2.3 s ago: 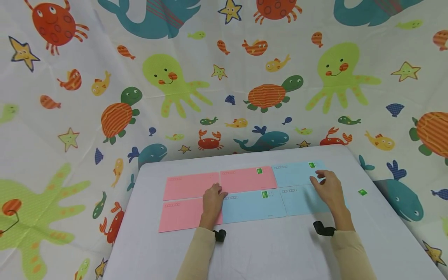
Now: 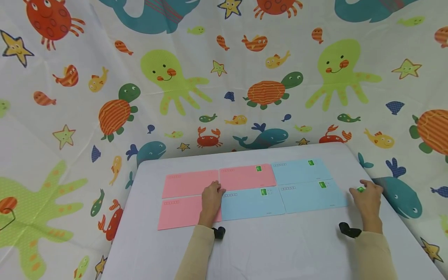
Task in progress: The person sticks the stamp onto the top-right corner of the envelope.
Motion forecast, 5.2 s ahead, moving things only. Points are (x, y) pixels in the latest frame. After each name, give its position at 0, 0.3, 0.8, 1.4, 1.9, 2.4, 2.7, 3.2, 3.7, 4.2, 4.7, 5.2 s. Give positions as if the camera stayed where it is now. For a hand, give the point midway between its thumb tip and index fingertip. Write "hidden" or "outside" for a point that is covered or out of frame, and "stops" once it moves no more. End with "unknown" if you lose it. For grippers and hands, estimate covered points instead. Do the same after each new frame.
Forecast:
left hand: (219, 187) (219, 187) (218, 187) (218, 187) (218, 187) (218, 186) (218, 187) (218, 186) (217, 184) (210, 183) (196, 184) (182, 188)
right hand: (357, 186) (360, 187) (361, 189) (361, 191) (361, 191) (362, 192) (362, 192) (365, 192) (365, 192) (366, 192) (372, 191) (371, 193)

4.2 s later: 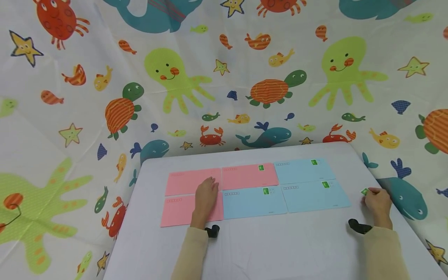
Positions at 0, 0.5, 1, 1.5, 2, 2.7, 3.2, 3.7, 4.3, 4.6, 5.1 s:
green postage stamp: (365, 191) (368, 191) (370, 191) (370, 191) (368, 190) (365, 182) (362, 181) (359, 180) (351, 179) (348, 178) (341, 177)
left hand: (212, 182) (199, 183) (184, 186) (170, 191) (169, 195) stops
right hand: (371, 192) (376, 192) (375, 193) (375, 193) (374, 192) (366, 184) (363, 183) (361, 182) (353, 180) (350, 179) (342, 178)

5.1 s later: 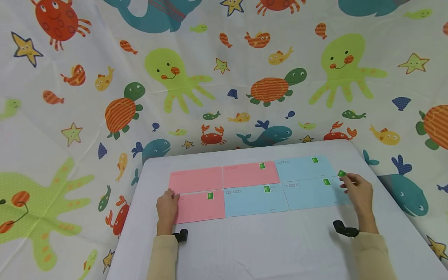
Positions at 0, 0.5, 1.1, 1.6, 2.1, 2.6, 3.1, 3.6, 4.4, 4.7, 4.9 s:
green postage stamp: (342, 174) (335, 173) (329, 171) (324, 169) (317, 166) (310, 163) (305, 161) (297, 159) (283, 157) (278, 157) (273, 157)
right hand: (343, 176) (336, 174) (331, 172) (326, 169) (319, 167) (312, 163) (306, 160) (297, 159) (284, 155) (278, 157) (273, 158)

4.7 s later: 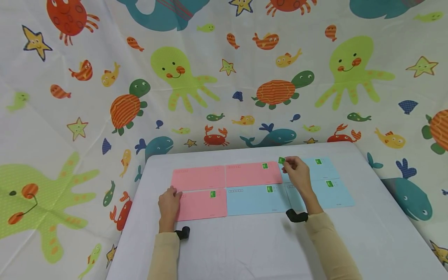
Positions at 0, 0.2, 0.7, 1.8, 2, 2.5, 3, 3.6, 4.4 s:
green postage stamp: (281, 161) (277, 161) (267, 162) (245, 164) (241, 163) (234, 164) (224, 167) (216, 171) (213, 176)
right hand: (282, 161) (277, 161) (265, 162) (244, 163) (240, 163) (231, 164) (222, 166) (213, 171) (210, 174)

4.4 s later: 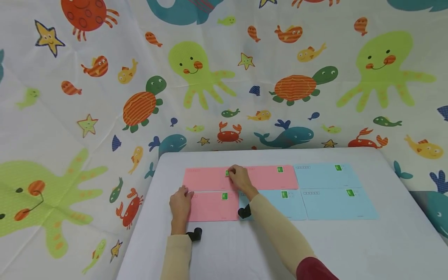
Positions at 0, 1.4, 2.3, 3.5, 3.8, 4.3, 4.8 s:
right hand: (224, 172) (221, 171) (223, 170) (233, 174) (237, 175) (248, 180) unknown

